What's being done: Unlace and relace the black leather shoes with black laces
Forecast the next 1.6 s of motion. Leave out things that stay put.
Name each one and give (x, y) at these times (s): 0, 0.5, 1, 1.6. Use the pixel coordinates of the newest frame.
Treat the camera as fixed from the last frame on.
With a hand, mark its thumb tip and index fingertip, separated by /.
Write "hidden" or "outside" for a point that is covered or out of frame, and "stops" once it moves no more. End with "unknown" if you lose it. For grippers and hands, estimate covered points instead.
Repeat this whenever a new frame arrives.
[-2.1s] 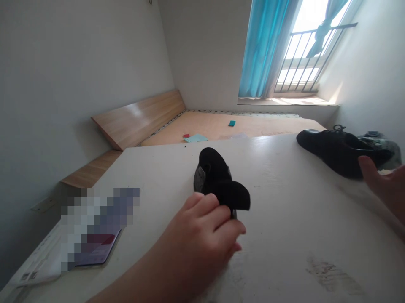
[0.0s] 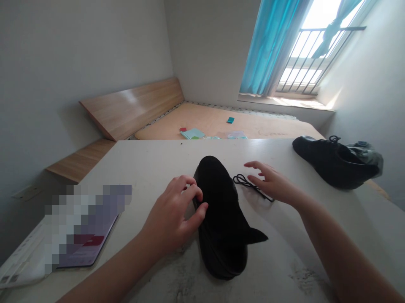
black insole: (233, 227) (260, 233) (246, 240) (262, 253)
left hand: (201, 202)/(199, 204) (200, 200)/(201, 202) (207, 211)/(204, 201) (238, 209)/(224, 226)
right hand: (244, 177)/(243, 170) (277, 249)/(274, 245) (333, 246)/(280, 236) (249, 249)/(235, 244)

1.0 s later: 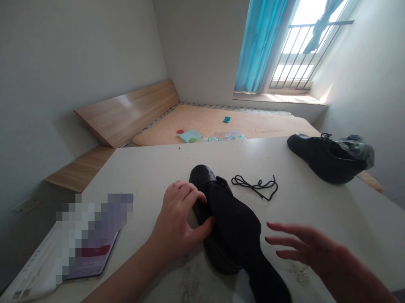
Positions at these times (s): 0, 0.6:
black insole: (246, 240) (260, 250)
left hand: (207, 215)/(205, 206) (236, 211)/(224, 229)
right hand: (323, 241)/(276, 234) (248, 249)/(235, 245)

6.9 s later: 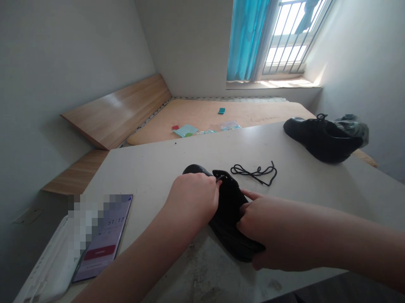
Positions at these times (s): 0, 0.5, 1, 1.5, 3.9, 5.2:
black leather shoe: (225, 215) (225, 213) (229, 213) (232, 220) (224, 230) (224, 230)
black shoelace: (255, 174) (255, 174) (255, 174) (255, 174) (191, 179) (219, 173)
left hand: (216, 180)/(210, 192) (218, 181)/(211, 194) (221, 198)/(221, 176) (227, 218)/(228, 198) unknown
right hand: (255, 265)/(256, 253) (256, 260)/(259, 254) (252, 261)/(252, 248) (221, 298)/(229, 282) (268, 135)/(261, 139) (225, 185)/(228, 190)

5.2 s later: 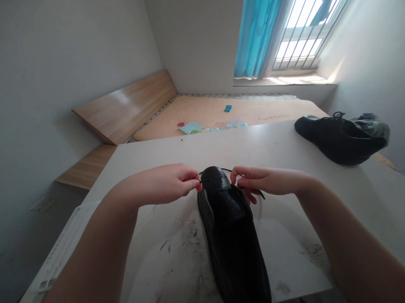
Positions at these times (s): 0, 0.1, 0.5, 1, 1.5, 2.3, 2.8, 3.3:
black shoelace: (227, 171) (226, 171) (226, 172) (232, 184) (229, 174) (200, 171) (201, 172) (212, 178)
left hand: (201, 183)/(194, 196) (202, 185)/(193, 198) (212, 183)/(206, 196) (231, 191)/(228, 197) (226, 170)/(224, 175) (196, 199)/(185, 210) (201, 197)/(195, 208) (182, 191)/(178, 195)
right hand: (233, 183)/(236, 188) (232, 187)/(234, 188) (230, 190)/(229, 187) (231, 189)/(229, 184) (232, 178)/(231, 187) (217, 183)/(217, 192) (211, 194)/(209, 203) (226, 166)/(229, 177)

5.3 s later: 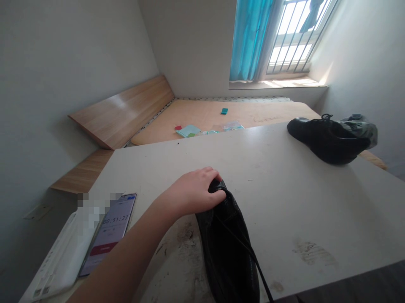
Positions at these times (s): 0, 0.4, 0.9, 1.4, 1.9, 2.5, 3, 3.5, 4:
black shoelace: hidden hidden hidden (219, 135) (218, 180) (221, 189) (223, 190) (217, 189) (216, 191)
left hand: (221, 193)/(223, 186) (221, 200)/(227, 188) (214, 176)/(224, 179) (226, 156)/(234, 162) (161, 115)/(158, 140) (175, 171)/(167, 194) (193, 200)/(183, 217) (196, 202)/(190, 218) (201, 202)/(197, 217)

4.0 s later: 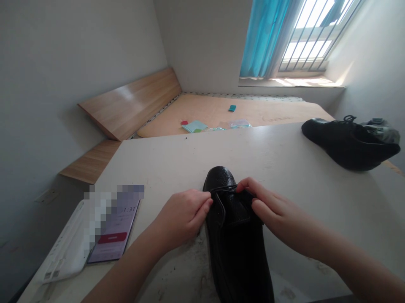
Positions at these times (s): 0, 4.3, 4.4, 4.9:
black leather shoe: (236, 231) (234, 249) (233, 249) (232, 253)
black shoelace: (228, 189) hidden hidden (268, 170)
left hand: (212, 199)/(206, 215) (236, 209)/(239, 196) (241, 207)/(239, 197) (227, 185)/(238, 192)

